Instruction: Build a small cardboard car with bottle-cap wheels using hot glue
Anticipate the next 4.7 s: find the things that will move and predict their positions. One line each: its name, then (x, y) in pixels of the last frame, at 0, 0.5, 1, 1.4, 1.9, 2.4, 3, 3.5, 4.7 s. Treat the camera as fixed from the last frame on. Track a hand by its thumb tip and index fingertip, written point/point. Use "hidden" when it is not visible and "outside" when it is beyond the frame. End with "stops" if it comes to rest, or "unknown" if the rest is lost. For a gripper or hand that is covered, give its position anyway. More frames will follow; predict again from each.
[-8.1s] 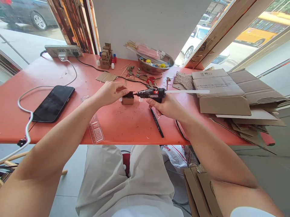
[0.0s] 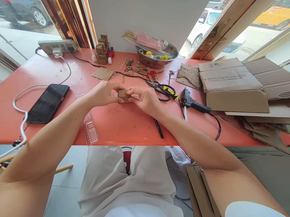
left hand: (123, 100)/(127, 92) (118, 99)/(127, 91) (117, 98)/(128, 93) (119, 98)/(127, 95) (118, 97)/(128, 92) (119, 97)/(127, 94) (121, 96)/(123, 95) (120, 96)/(121, 96) (116, 96)/(119, 95)
right hand: (128, 98)/(122, 97) (126, 99)/(122, 97) (129, 99)/(125, 98) (130, 100)/(127, 99) (130, 100)/(124, 99) (131, 99)/(128, 102) (131, 99)/(126, 99) (128, 99)/(125, 99) (125, 96)/(121, 93)

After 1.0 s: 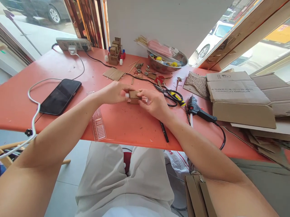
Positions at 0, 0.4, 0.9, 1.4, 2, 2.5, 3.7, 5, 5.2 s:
left hand: (125, 98)/(136, 94) (127, 98)/(134, 96) (126, 98)/(136, 94) (127, 97)/(135, 96) (129, 97)/(131, 96) (128, 97)/(129, 97) (125, 96)/(127, 95) (126, 97)/(128, 99) (126, 98)/(127, 101)
right hand: (137, 101)/(133, 99) (137, 101)/(134, 101) (138, 101)/(131, 100) (139, 101)/(135, 103) (138, 101)/(134, 101) (136, 100)/(133, 100) (133, 97)/(129, 94) (134, 98)/(131, 97) (135, 99)/(131, 98)

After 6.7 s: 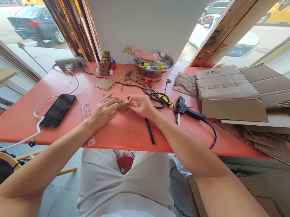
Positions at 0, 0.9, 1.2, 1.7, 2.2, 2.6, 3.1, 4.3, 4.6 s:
left hand: (115, 106)/(121, 108) (113, 115)/(123, 107) (113, 115)/(124, 109) (109, 110)/(118, 108) (112, 117)/(122, 109) (113, 122)/(124, 109) (116, 121)/(124, 110) (114, 114)/(112, 121) (113, 105)/(108, 118)
right hand: (125, 106)/(124, 107) (127, 108)/(127, 109) stops

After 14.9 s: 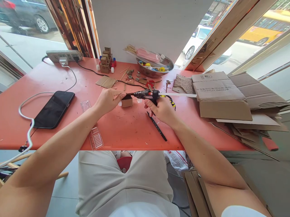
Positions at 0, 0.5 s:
left hand: (125, 93)/(126, 96) (124, 93)/(120, 101)

